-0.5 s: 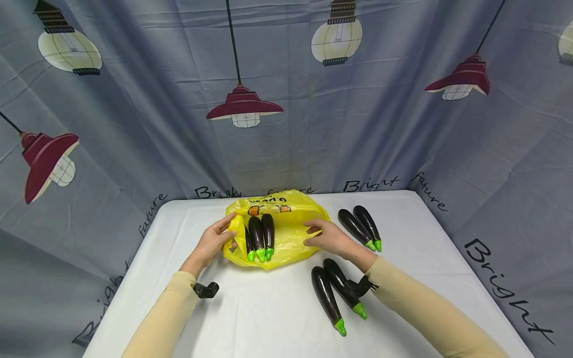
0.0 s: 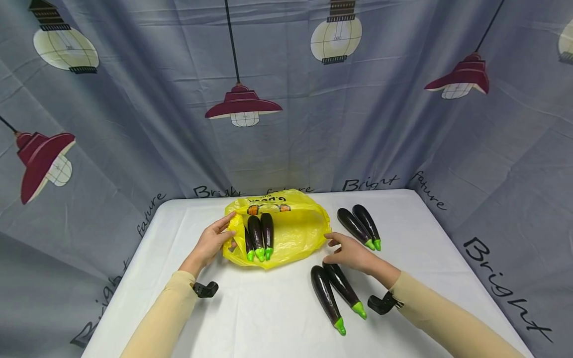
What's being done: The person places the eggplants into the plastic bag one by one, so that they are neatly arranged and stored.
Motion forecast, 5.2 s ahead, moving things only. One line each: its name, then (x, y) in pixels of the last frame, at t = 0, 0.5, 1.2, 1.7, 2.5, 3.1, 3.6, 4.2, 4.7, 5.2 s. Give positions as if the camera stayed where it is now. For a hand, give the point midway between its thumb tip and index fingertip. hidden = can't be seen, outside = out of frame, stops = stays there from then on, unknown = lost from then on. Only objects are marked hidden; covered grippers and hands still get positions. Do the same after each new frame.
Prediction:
dark purple eggplant with green stem: (342, 286) (342, 286) (342, 286) (342, 286) (343, 287) (343, 287) (343, 287) (344, 283) (332, 259) (307, 243)
right hand: (330, 248) (339, 263) (345, 272) (347, 275) (347, 276) (346, 278) (346, 279) (347, 274) (338, 252) (315, 237)

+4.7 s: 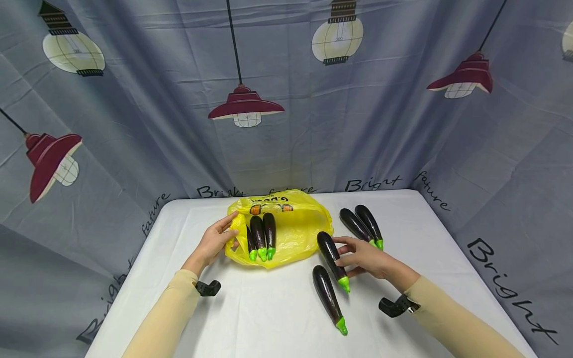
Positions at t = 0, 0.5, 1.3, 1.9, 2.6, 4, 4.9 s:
dark purple eggplant with green stem: (333, 259) (309, 243) (286, 233) stops
right hand: (339, 252) (317, 237) (294, 227) (291, 225) (290, 226) (298, 230) (318, 248)

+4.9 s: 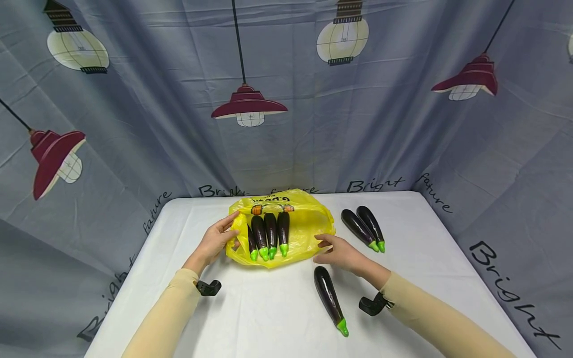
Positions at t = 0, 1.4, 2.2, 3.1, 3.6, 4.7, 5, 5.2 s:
dark purple eggplant with green stem: (329, 298) (329, 298) (329, 298) (327, 294) (322, 275) (305, 242) (302, 237) (300, 236)
right hand: (320, 249) (333, 282) (334, 286) (332, 282) (328, 264) (313, 232) (311, 228) (308, 226)

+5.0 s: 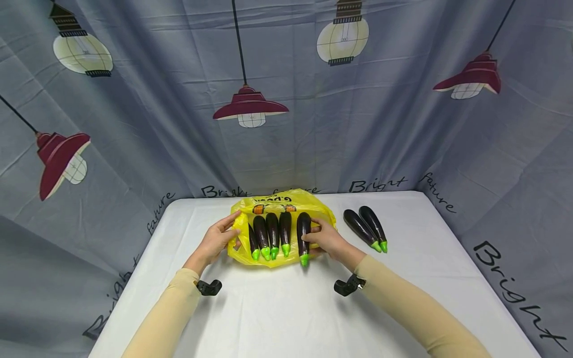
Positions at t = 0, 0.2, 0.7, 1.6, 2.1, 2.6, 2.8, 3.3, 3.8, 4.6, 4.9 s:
right hand: (312, 228) (310, 226) (308, 222) (305, 222) (304, 222) (304, 222) (305, 222) (309, 224) (320, 223) (364, 209) (380, 210)

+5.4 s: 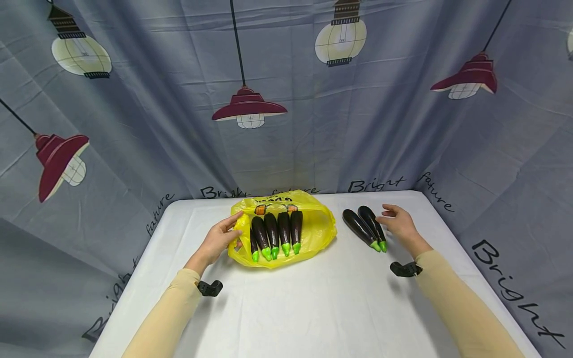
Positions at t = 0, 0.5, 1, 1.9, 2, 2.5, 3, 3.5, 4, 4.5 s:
dark purple eggplant with green stem: (373, 227) (373, 227) (373, 226) (372, 226) (373, 225) (378, 222) (375, 216) (361, 218) (345, 223) (331, 232)
right hand: (387, 212) (386, 216) (381, 218) (381, 220) (381, 220) (385, 216) (383, 210) (368, 211) (353, 218) (338, 227)

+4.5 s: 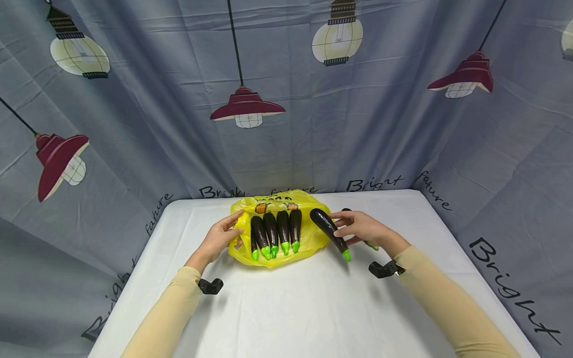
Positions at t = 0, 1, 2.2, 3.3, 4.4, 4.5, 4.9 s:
dark purple eggplant with green stem: (329, 231) (307, 229) stops
right hand: (337, 226) (317, 222) (314, 223) (323, 224) (359, 213) (362, 213) (367, 213)

